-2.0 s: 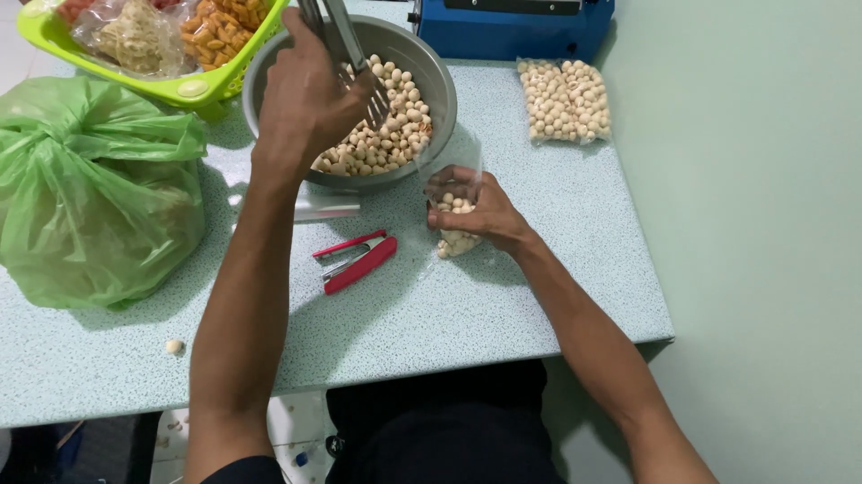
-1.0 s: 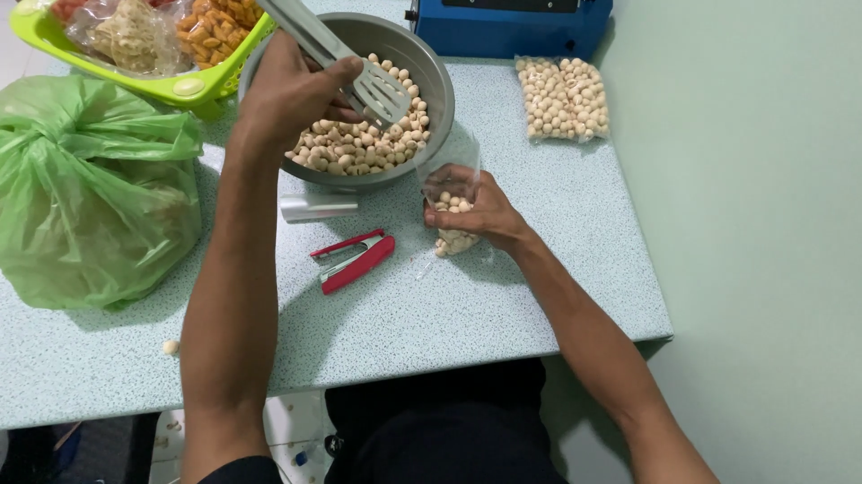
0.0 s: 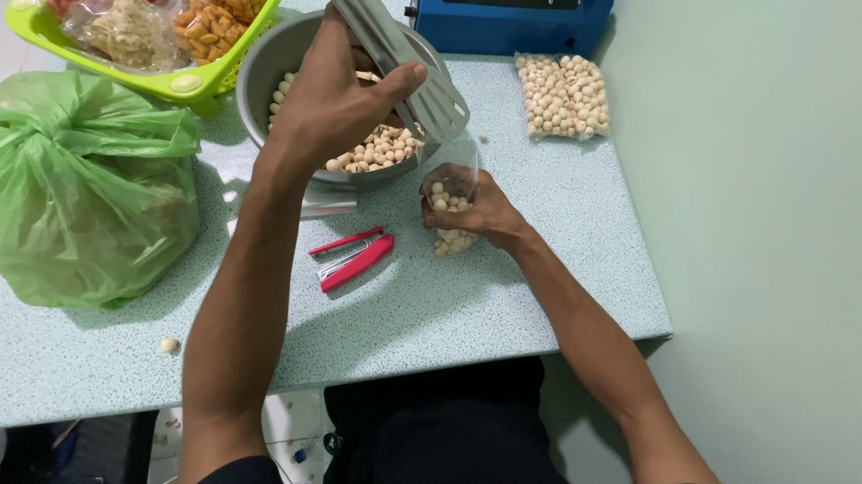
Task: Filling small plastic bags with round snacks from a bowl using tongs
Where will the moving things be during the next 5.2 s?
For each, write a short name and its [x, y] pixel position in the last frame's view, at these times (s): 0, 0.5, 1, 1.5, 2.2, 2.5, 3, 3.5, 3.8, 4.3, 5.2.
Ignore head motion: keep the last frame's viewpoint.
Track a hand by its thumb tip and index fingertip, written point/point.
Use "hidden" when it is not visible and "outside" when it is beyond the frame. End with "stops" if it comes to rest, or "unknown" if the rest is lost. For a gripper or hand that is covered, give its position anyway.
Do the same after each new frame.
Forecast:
metal slotted tongs: [397, 60] [403, 40] [457, 66] [498, 97] [419, 25] [446, 35] [541, 23] [552, 22] [532, 18] [533, 12] [436, 28]
small open plastic bag of round snacks: [451, 206] [464, 198] [552, 152] [553, 151] [494, 181] [487, 184] [570, 154] [590, 153] [587, 154] [586, 155] [482, 211]
left hand: [421, 70]/[388, 39] [432, 58]/[371, 1] [488, 136]/[450, 58] [483, 160]/[472, 109] [484, 92]/[457, 36] [492, 103]/[464, 54] [527, 84]/[520, 4] [524, 100]/[526, 57] [526, 71]/[517, 17] [521, 74]/[516, 25] [476, 108]/[455, 40]
right hand: [430, 223]/[429, 191] [437, 206]/[436, 183] [528, 144]/[540, 129] [528, 143]/[539, 131] [466, 186]/[472, 164] [459, 196]/[463, 172] [553, 144]/[564, 133] [567, 142]/[586, 125] [565, 142]/[583, 126] [562, 146]/[579, 132] [459, 225]/[458, 197]

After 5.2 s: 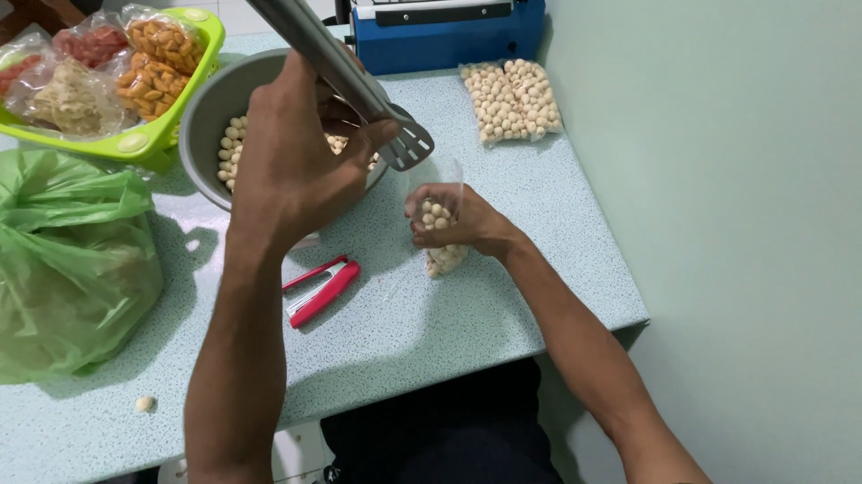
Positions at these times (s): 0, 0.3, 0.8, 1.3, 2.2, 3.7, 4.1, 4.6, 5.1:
metal slotted tongs: [337, 67] [301, 67] [279, 87] [235, 87] [276, 76] [312, 83] [272, 86] [267, 81] [326, 87]
left hand: [393, 136]/[358, 76] [359, 116]/[295, 65] [340, 155]/[293, 105] [305, 138]/[273, 146] [311, 94]/[290, 80] [332, 154]/[317, 107] [313, 124]/[279, 92] [301, 98]/[275, 84] [358, 113]/[318, 86]
right hand: [417, 243]/[413, 215] [413, 250]/[404, 212] [393, 245]/[396, 191] [398, 237]/[394, 197] [391, 228]/[392, 194] [392, 233]/[392, 199] stops

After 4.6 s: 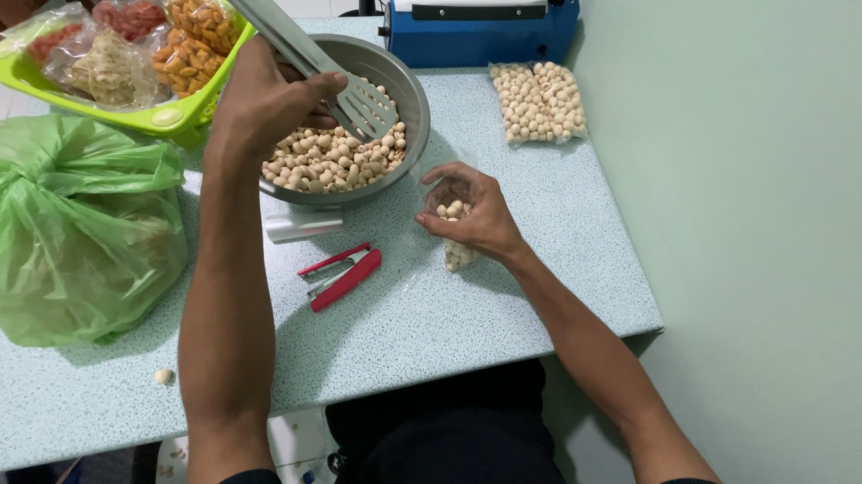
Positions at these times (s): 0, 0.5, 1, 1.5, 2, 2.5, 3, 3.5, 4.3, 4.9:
metal slotted tongs: [312, 60] [375, 70] [333, 59] [330, 65] [311, 66] [334, 59] [376, 70] [330, 47] [315, 72] [341, 59]
left hand: [345, 80]/[318, 64] [405, 97]/[365, 69] [372, 103]/[322, 55] [357, 129]/[328, 91] [347, 109]/[325, 79] [362, 77]/[340, 59] [407, 94]/[376, 73] [370, 77]/[323, 35] [351, 112]/[330, 90] [369, 81]/[351, 61]

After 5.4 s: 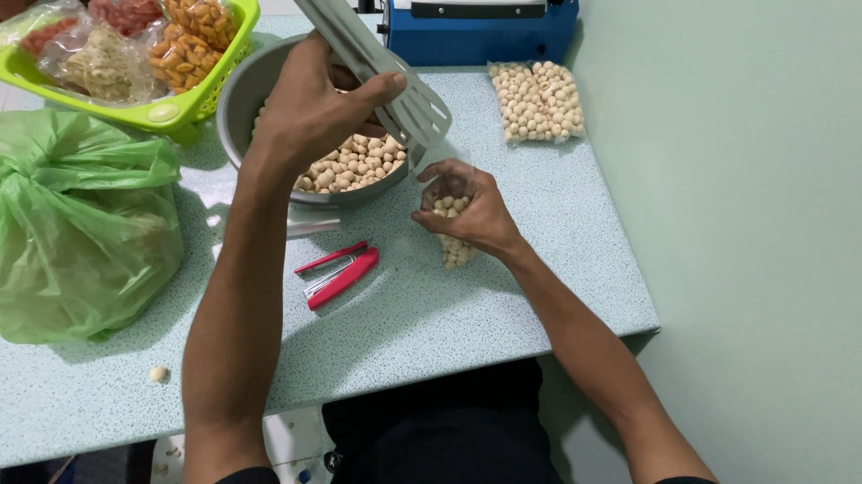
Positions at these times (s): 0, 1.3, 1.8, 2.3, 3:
metal slotted tongs: [370, 67] [304, 61] [359, 56] [341, 47] [266, 49]
left hand: [402, 77]/[378, 63] [346, 92]/[331, 90] [398, 85]/[373, 77] [387, 73]/[359, 61] [294, 48]/[264, 49]

